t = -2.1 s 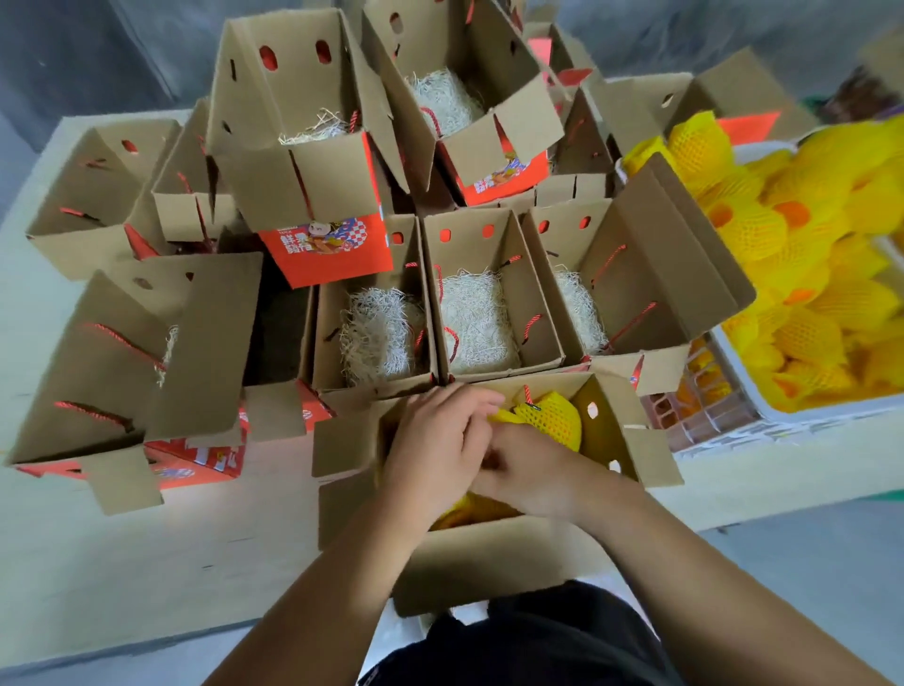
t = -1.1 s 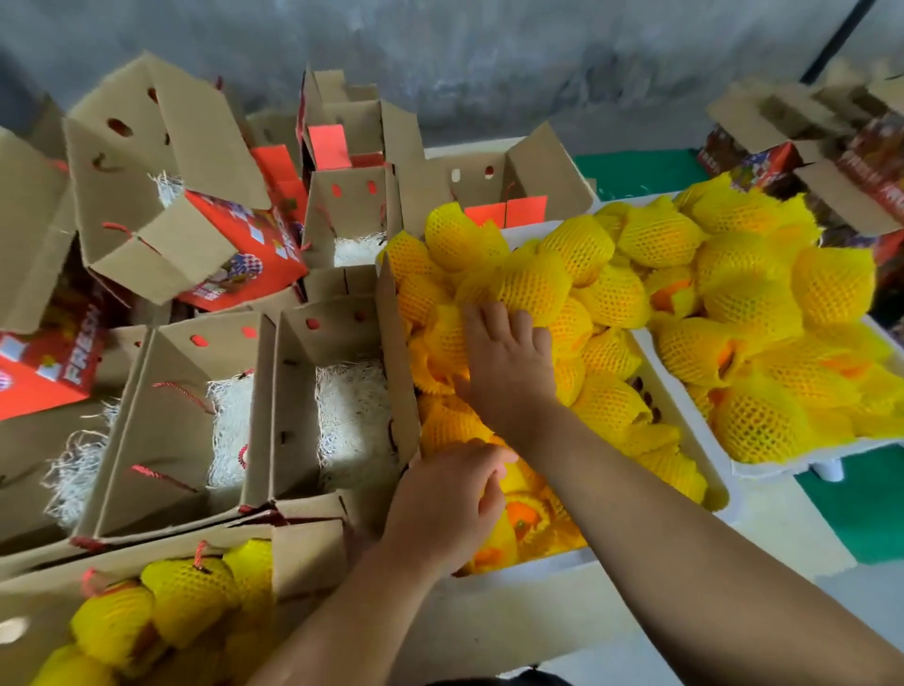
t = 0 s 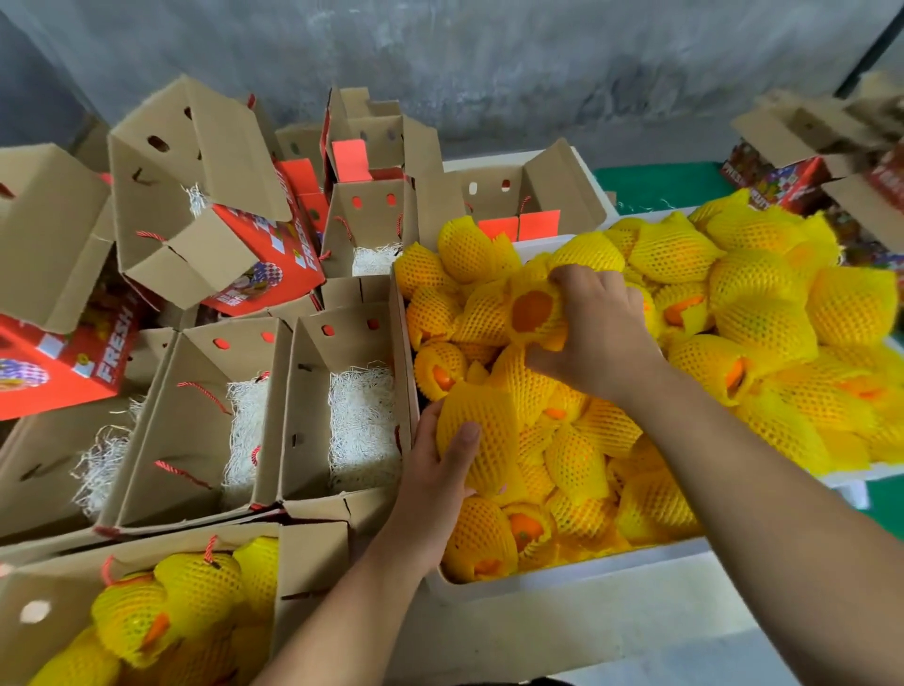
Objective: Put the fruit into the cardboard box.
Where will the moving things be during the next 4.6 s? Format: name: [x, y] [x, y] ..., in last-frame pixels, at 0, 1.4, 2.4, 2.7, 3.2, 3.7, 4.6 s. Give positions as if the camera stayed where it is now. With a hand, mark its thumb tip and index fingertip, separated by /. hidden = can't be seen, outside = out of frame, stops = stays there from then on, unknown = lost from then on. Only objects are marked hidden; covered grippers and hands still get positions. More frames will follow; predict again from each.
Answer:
fruit in yellow foam net: [477, 431] [112, 651] [147, 679] [148, 669] stops
fruit in yellow foam net: [537, 311] [159, 651] [216, 658] [235, 649] stops
fruit in yellow foam net: hidden hidden hidden hidden [523, 380] [523, 380] [535, 414]
left hand: [484, 421]/[471, 399] outside/[148, 603] [140, 672]/[149, 673] [167, 616]/[149, 632] [234, 565]/[223, 581] [505, 464]/[510, 435] [548, 466]/[506, 383]
right hand: [529, 358]/[551, 283] outside/[153, 588] [199, 668]/[227, 652] [212, 613]/[226, 599] [214, 588]/[221, 575] [559, 445]/[554, 385] [547, 417]/[526, 398]

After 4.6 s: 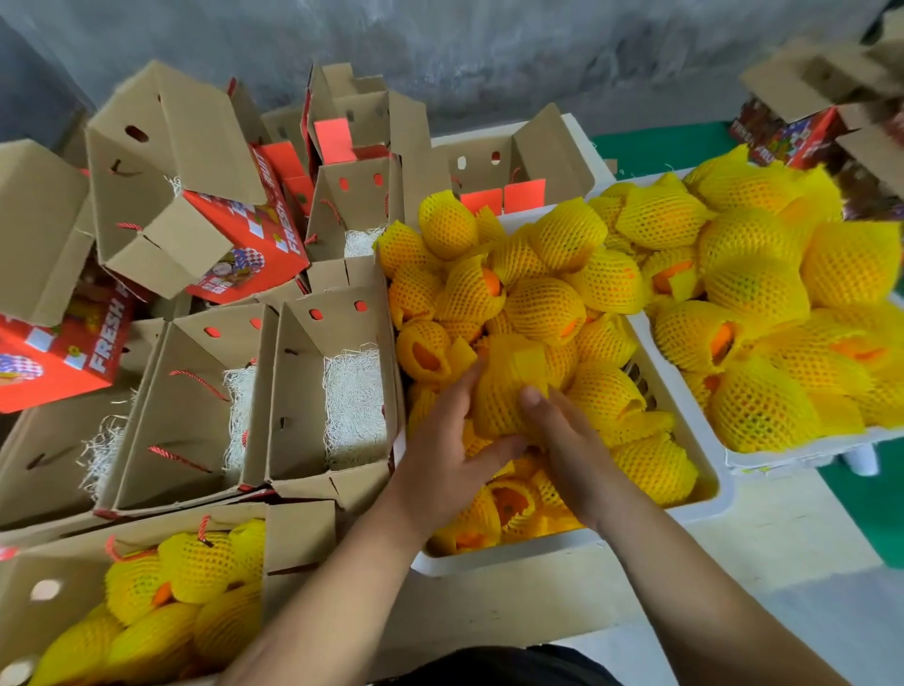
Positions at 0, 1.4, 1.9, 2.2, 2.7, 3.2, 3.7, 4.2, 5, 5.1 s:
fruit in yellow foam net: [508, 389] [475, 400] [312, 476] [56, 585] [49, 615] [56, 622] [63, 629] stops
fruit in yellow foam net: [605, 396] [597, 385] [376, 474] [60, 586] [121, 606] [142, 609] stops
fruit in yellow foam net: hidden hidden hidden hidden hidden hidden hidden [462, 381] [192, 532] [120, 566]
left hand: [521, 440]/[480, 360] [509, 428]/[466, 363] [280, 453]/[313, 410] [24, 590]/[50, 537] [53, 627]/[62, 589] [64, 593]/[85, 591] [421, 509]/[423, 522] [441, 445]/[454, 442] [146, 531]/[225, 466] [65, 559]/[146, 492]
right hand: [516, 391]/[502, 374] [575, 402]/[623, 358] [400, 465]/[395, 412] [87, 591]/[118, 524] [119, 608]/[173, 547] [161, 556]/[150, 552] [458, 482]/[437, 458] [433, 440]/[430, 410] [166, 536]/[201, 486] [79, 570]/[148, 500]

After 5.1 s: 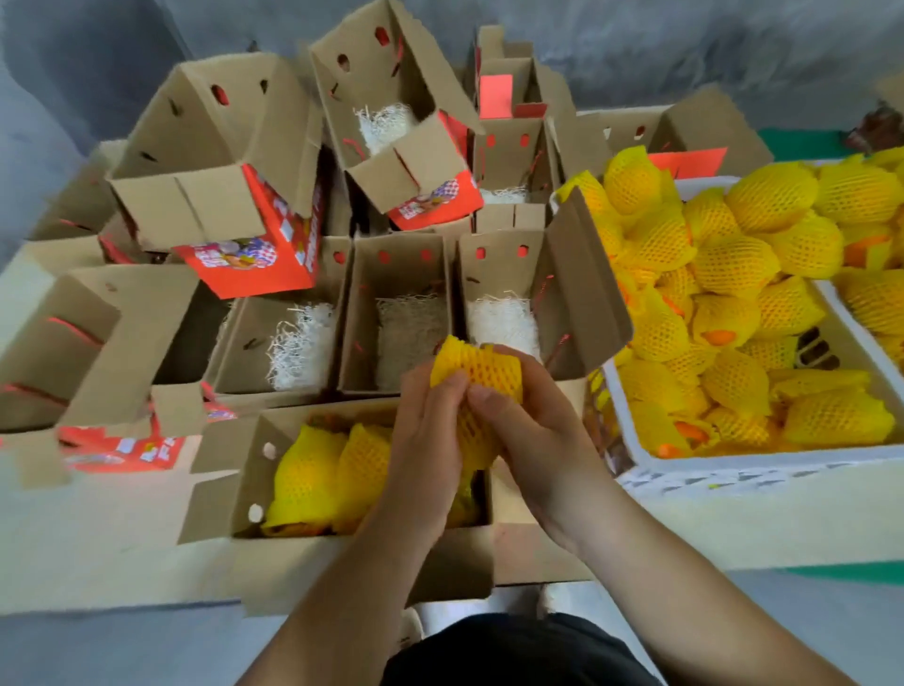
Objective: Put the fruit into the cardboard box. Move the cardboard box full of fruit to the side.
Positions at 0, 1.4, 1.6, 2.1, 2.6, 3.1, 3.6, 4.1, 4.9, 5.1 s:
red cardboard fruit box: [360, 495] [360, 495] [360, 495] [375, 505] [257, 587] outside outside outside [61, 411] [61, 411]
red cardboard fruit box: [92, 368] [92, 368] [92, 368] [92, 368] [92, 368] [92, 368] [92, 368] [92, 368] outside outside
fruit in yellow foam net: [477, 396] [428, 464] stops
left hand: [459, 376]/[466, 349] [309, 501]/[318, 473] [300, 455]/[316, 432] [276, 472]/[274, 455] [78, 593]/[103, 549] outside outside outside outside outside
right hand: [471, 386]/[474, 354] [423, 472]/[460, 448] [425, 463]/[448, 455] [475, 465]/[481, 435] [392, 500]/[378, 446] outside outside outside outside outside

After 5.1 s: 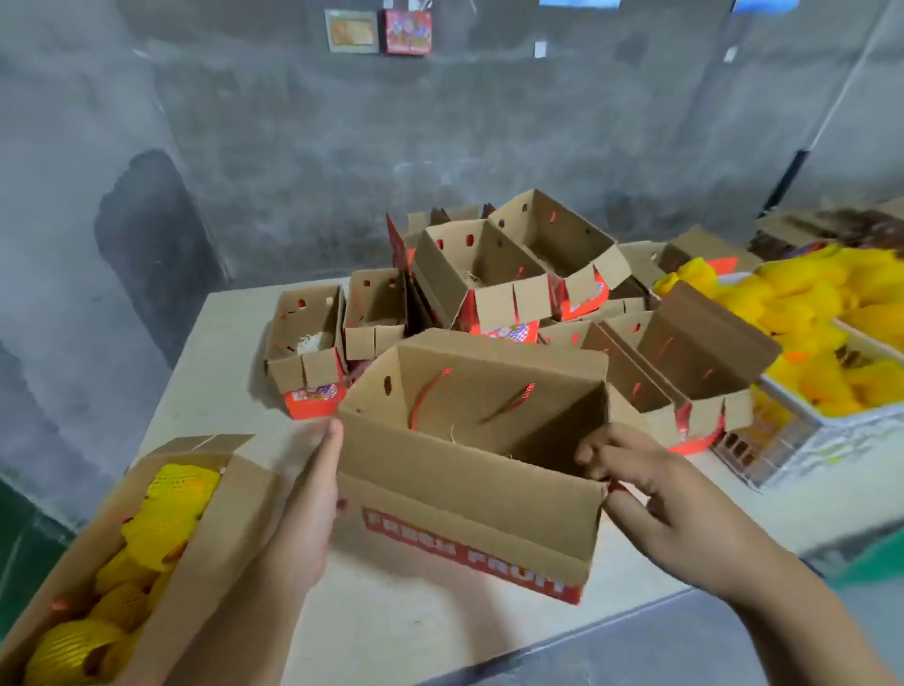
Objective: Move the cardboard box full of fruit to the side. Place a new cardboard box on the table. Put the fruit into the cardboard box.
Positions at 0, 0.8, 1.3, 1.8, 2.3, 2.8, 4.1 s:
red cardboard fruit box: [477, 460] [652, 466] [642, 451] stops
fruit in yellow foam net: hidden [784, 315] [784, 315] [784, 315] [784, 315] [784, 315] [790, 365]
left hand: [334, 416]/[346, 420] [681, 519]/[620, 468] [770, 407]/[778, 402] [823, 367]/[828, 362] [810, 356]/[791, 341] [801, 334]/[777, 347] [793, 314]/[762, 318]
right hand: [609, 489]/[598, 502] [754, 478]/[735, 459] [792, 418]/[783, 399] [833, 359]/[829, 350] [808, 339]/[820, 348] [820, 362]/[805, 340] [783, 353]/[771, 334]

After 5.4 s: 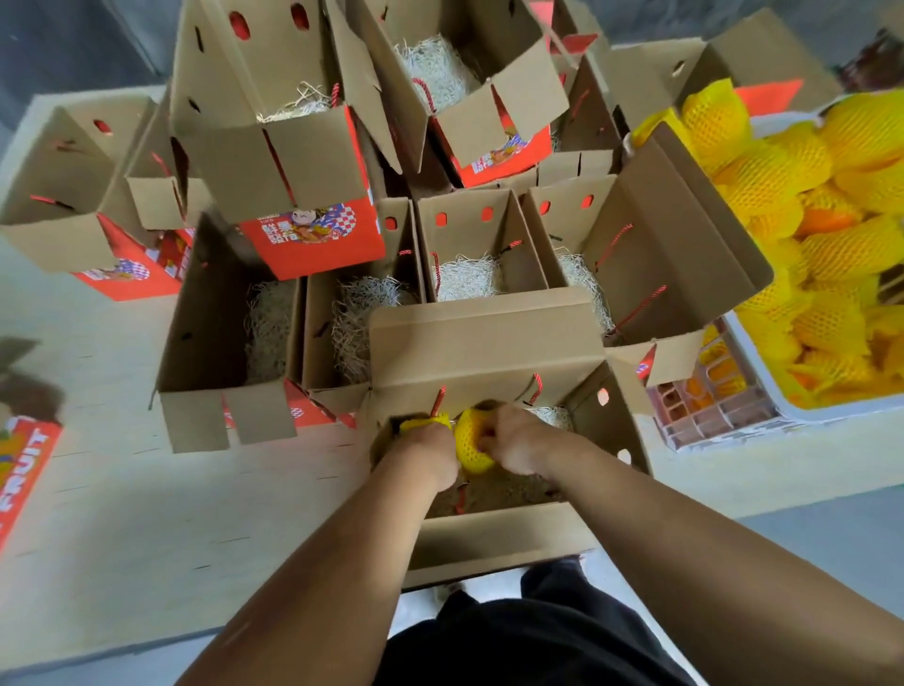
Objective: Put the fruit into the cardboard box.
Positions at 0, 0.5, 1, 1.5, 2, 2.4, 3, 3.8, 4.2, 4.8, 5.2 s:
fruit in yellow foam net: hidden hidden [805, 276] [826, 255] [818, 272] [817, 280] [803, 287] [435, 403] [455, 406] [523, 391] [512, 390]
fruit in yellow foam net: hidden hidden hidden hidden [858, 307] [896, 275] outside [528, 443] [537, 441] hidden hidden
left hand: [436, 459]/[434, 456] [624, 359]/[626, 371] [799, 303]/[805, 296] [857, 274]/[756, 246] [810, 255]/[819, 246] [813, 254]/[787, 276] [844, 308]/[768, 251] [477, 409]/[429, 375] [492, 425]/[424, 368] [510, 422]/[491, 369] [481, 420]/[482, 400]
right hand: [489, 440]/[483, 438] [617, 382]/[624, 374] [807, 305]/[816, 263] [808, 286]/[834, 250] [828, 328]/[837, 287] [854, 287]/[872, 271] [901, 272]/[888, 230] [512, 434]/[520, 421] [514, 418]/[527, 419] [508, 424]/[533, 362] [505, 425]/[526, 360]

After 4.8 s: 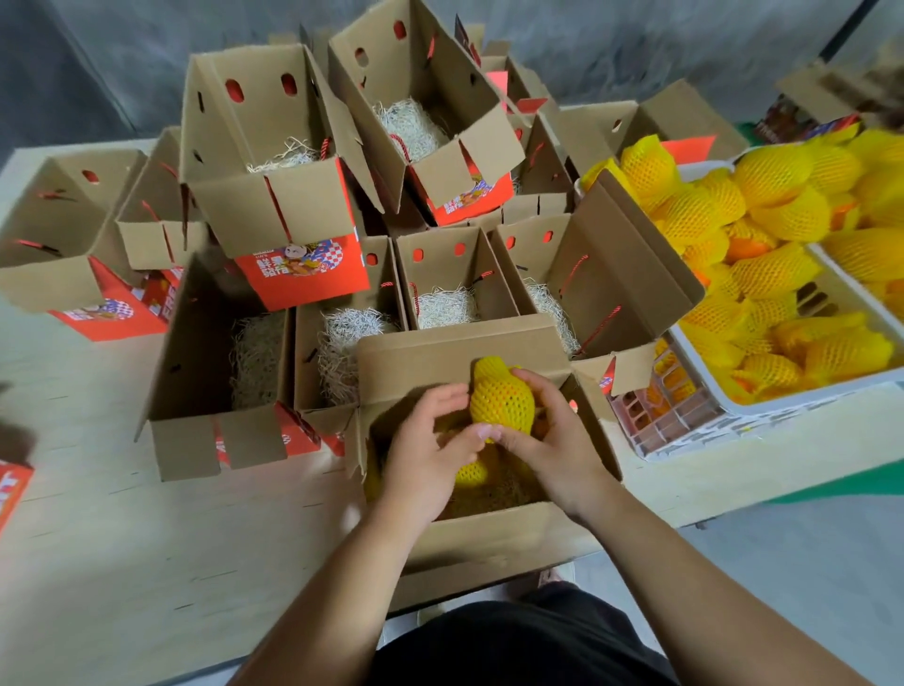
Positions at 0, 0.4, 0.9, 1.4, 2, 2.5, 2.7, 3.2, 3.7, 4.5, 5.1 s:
fruit in yellow foam net: [501, 399] [491, 400] [488, 397] [477, 406] [483, 409] [485, 410] [488, 407] [487, 425] [408, 505] [429, 506] [429, 506]
left hand: [491, 427]/[472, 380] [464, 429]/[464, 410] [485, 446]/[465, 392] [447, 418]/[448, 397] [459, 449]/[459, 414] [460, 438]/[467, 418] [468, 442]/[473, 423] [437, 421]/[444, 415] [363, 436]/[372, 400] [743, 321]/[740, 313] [732, 317]/[731, 317]
right hand: [489, 430]/[508, 373] [487, 432]/[502, 372] [484, 428]/[500, 374] [470, 441]/[488, 381] [469, 447]/[498, 383] [474, 447]/[498, 385] [471, 440]/[499, 383] [478, 434]/[491, 369] [427, 494]/[398, 488] [746, 327]/[738, 325] [686, 312]/[698, 270]

